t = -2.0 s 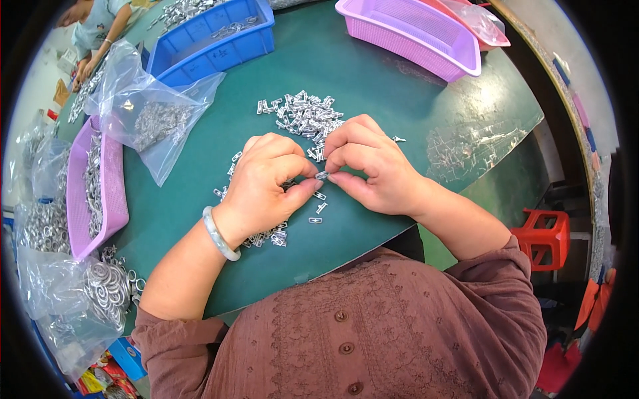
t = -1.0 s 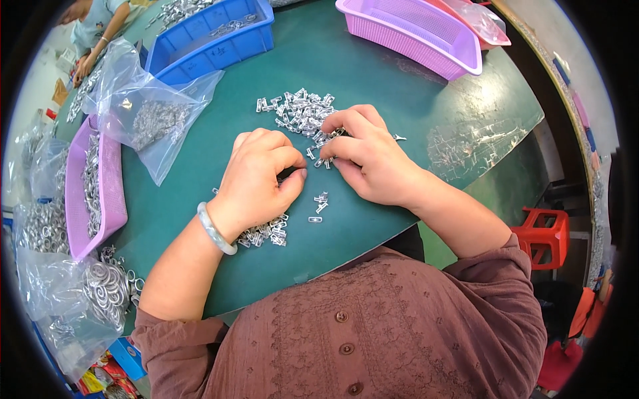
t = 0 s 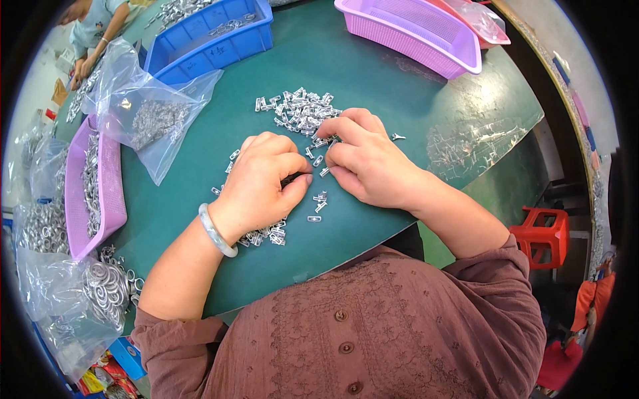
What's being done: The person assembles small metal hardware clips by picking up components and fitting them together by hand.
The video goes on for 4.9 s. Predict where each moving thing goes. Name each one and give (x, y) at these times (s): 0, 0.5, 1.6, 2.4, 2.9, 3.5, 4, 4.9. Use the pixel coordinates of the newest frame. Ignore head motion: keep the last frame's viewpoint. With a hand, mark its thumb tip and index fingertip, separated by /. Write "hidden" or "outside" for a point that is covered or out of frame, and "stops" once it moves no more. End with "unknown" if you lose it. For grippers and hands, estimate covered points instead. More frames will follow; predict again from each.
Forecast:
small silver metal clip: (324, 172) (318, 165) (325, 185) stops
small silver metal clip: (310, 153) (310, 153) (310, 153) (310, 153) (310, 153) (313, 157) (315, 165) (315, 166)
left hand: (302, 179)/(306, 172) (309, 176)/(306, 172) (300, 192)/(304, 184) (308, 176)/(305, 172) (306, 178)/(305, 171) (291, 171)/(297, 164) (301, 175)/(301, 167) (304, 175)/(303, 168)

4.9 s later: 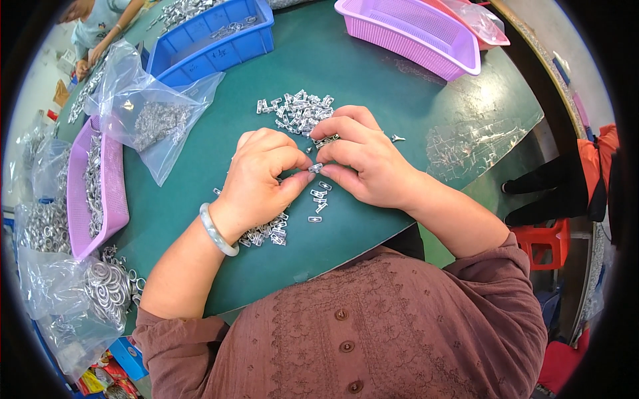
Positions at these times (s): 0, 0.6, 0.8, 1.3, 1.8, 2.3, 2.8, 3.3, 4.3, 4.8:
left hand: (305, 176)/(303, 169) (288, 183)/(296, 176) (288, 181)/(296, 174) (293, 181)/(300, 176) (296, 179)/(300, 176) (290, 178)/(292, 174) (292, 173)/(295, 168) (316, 212)/(317, 200) (311, 178)/(306, 173) (308, 180)/(304, 174)
right hand: (325, 170)/(323, 159) (323, 162)/(323, 153) (319, 158)/(320, 152) (306, 128)/(304, 122) outside (369, 112)/(356, 98) (386, 134)/(384, 127) (340, 160)/(341, 153) (330, 172)/(330, 165) (332, 173)/(330, 167)

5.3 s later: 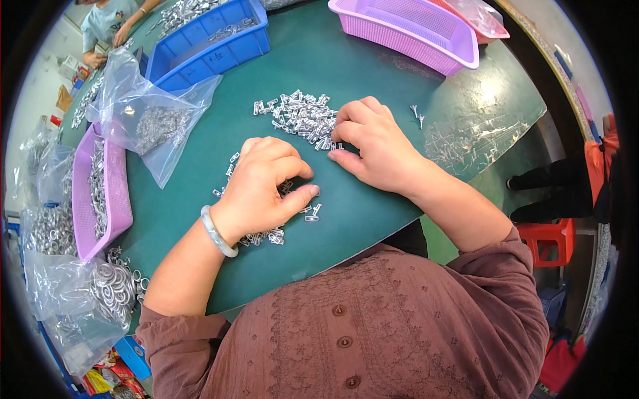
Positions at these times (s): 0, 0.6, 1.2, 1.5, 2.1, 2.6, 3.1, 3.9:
small silver metal clip: (335, 147) (318, 161) (314, 158) (315, 163) (318, 172) (327, 174) stops
small silver metal clip: hidden hidden hidden hidden (337, 149) (326, 156) (319, 169) hidden
left hand: (309, 193)/(305, 180) (303, 174)/(305, 161) (304, 168)/(301, 163) (303, 172)/(304, 164) (305, 179)/(306, 172) (311, 182)/(305, 173) (310, 180)/(305, 174) (307, 185)/(310, 172)
right hand: (338, 151)/(337, 142) (325, 165)/(317, 152) (326, 162)/(322, 156) (328, 166)/(324, 159) (345, 147)/(334, 141) (339, 156)/(338, 149) (331, 171)/(330, 163) (335, 150)/(330, 143)

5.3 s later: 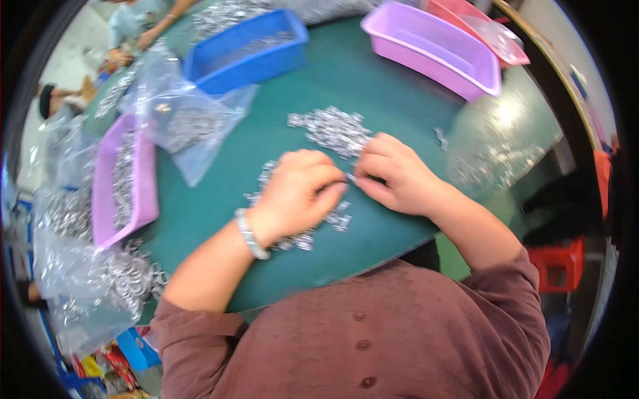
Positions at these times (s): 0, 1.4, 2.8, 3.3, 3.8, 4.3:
small silver metal clip: (350, 178) (365, 182) (353, 183) (356, 194) hidden hidden
small silver metal clip: hidden hidden hidden (370, 163) (367, 167) (351, 183)
left hand: (341, 190)/(342, 182) (355, 188)/(353, 183) (342, 189)/(339, 183) (343, 199)/(341, 192) stops
right hand: (362, 184)/(366, 177) (372, 185)/(373, 180) (364, 187)/(364, 179) (380, 154)/(374, 151) (375, 165)/(374, 163) (360, 188)/(362, 177)

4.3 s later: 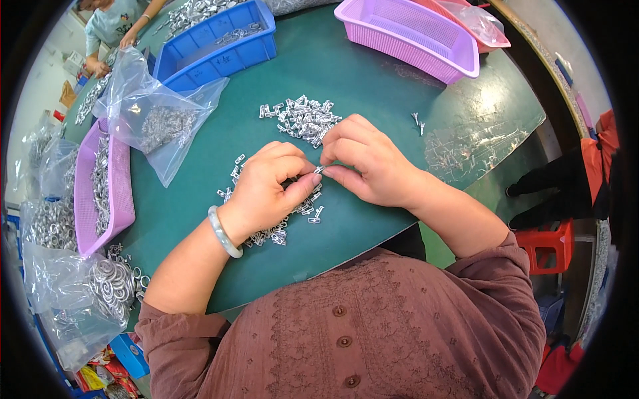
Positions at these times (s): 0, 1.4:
small silver metal clip: (318, 170) (319, 186)
left hand: (314, 182)/(310, 175) (317, 198)/(316, 185)
right hand: (329, 175)/(329, 162) (341, 153)/(339, 147)

